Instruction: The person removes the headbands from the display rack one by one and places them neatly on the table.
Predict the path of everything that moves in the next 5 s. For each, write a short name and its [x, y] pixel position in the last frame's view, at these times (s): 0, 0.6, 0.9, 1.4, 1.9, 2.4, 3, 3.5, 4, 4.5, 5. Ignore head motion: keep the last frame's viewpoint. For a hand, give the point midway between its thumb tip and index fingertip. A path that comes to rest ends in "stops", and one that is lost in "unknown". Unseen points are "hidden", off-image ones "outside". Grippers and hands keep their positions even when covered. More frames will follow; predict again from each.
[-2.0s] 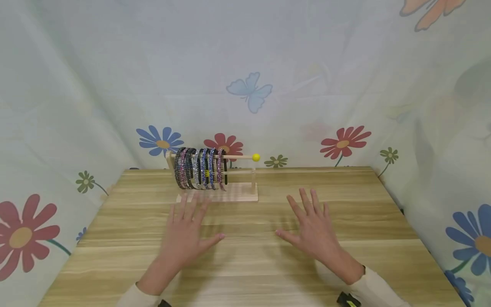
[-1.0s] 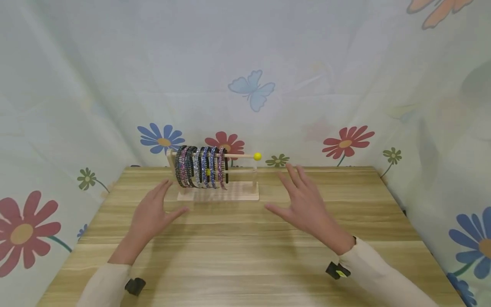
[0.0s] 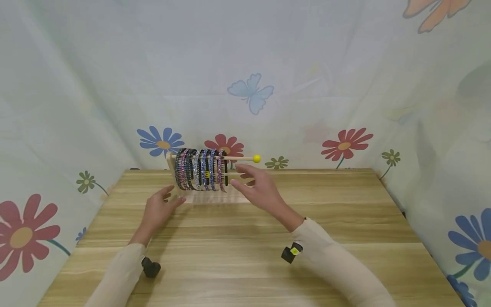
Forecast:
pink rhinestone headband: [222, 170] [222, 170] [222, 170] [222, 169] [224, 168] [228, 159] [234, 153] [243, 148] [257, 145] [276, 146] [295, 149]
right hand: [229, 173] [220, 172] [218, 173] [214, 174] [218, 173] [222, 167] [228, 161] [237, 155] [247, 151] [260, 148] [278, 146]

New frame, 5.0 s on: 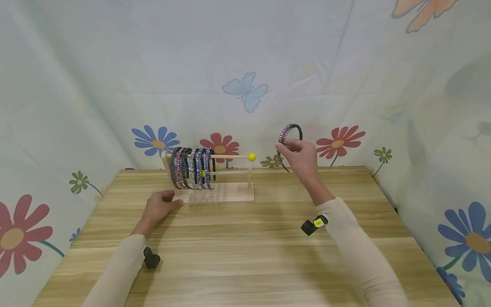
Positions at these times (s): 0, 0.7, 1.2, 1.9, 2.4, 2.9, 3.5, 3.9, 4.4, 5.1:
pink rhinestone headband: [289, 147] [321, 154] [338, 160] [351, 170] [358, 179] [361, 186] [360, 189] stops
right hand: [273, 144] [301, 149] [316, 152] [326, 163] [335, 173] [337, 180] [335, 184] [335, 184] [338, 179] [320, 164]

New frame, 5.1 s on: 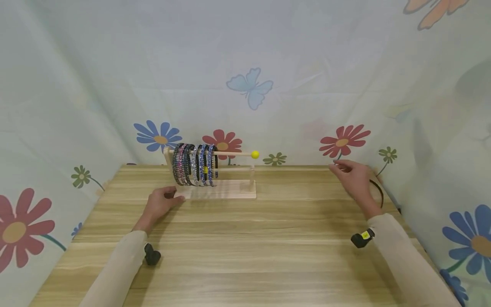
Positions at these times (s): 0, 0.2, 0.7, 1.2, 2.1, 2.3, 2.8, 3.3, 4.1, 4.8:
blue rhinestone headband: [210, 165] [210, 165] [210, 165] [210, 165] [210, 165] [210, 165] [210, 164] [213, 162] [218, 155] [226, 150]
right hand: [324, 163] [313, 160] [281, 157] [245, 160] [211, 168] [208, 168] [206, 169] [209, 169] [214, 162] [220, 157]

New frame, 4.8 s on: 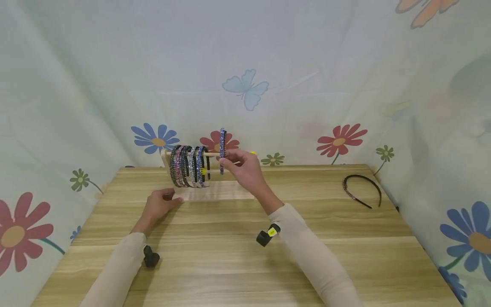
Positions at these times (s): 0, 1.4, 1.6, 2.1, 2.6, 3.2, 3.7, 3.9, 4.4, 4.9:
blue rhinestone headband: [223, 151] [254, 146] [259, 145] [275, 152] [289, 155] [305, 163] [314, 169] [318, 172] [323, 179] [323, 182]
right hand: [217, 158] [244, 149] [249, 148] [264, 151] [275, 152] [287, 157] [294, 163] [295, 165] [300, 171] [300, 175]

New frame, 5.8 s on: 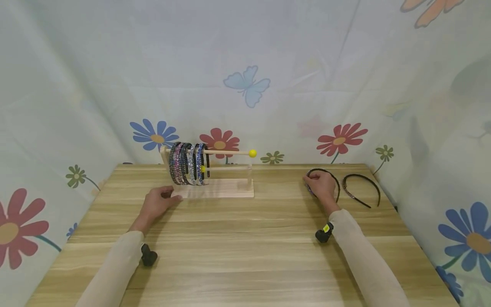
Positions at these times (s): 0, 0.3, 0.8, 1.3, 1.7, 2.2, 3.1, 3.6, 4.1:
right hand: [300, 177] [300, 178] [298, 179] [299, 178] [298, 168] [285, 159] [244, 162] [219, 167] [205, 171]

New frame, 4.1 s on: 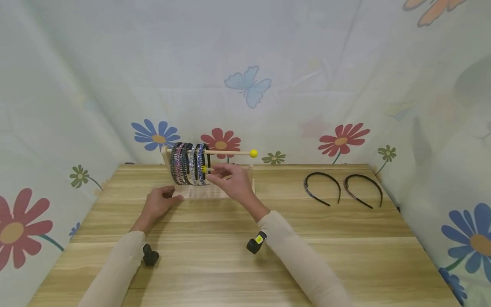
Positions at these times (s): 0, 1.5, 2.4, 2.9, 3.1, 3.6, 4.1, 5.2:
blue rhinestone headband: [201, 164] [206, 160] [215, 150] [225, 149] [230, 148] [241, 145] [251, 146] [271, 154]
right hand: [206, 171] [203, 170] [211, 163] [218, 159] [223, 157] [232, 153] [240, 153] [254, 156]

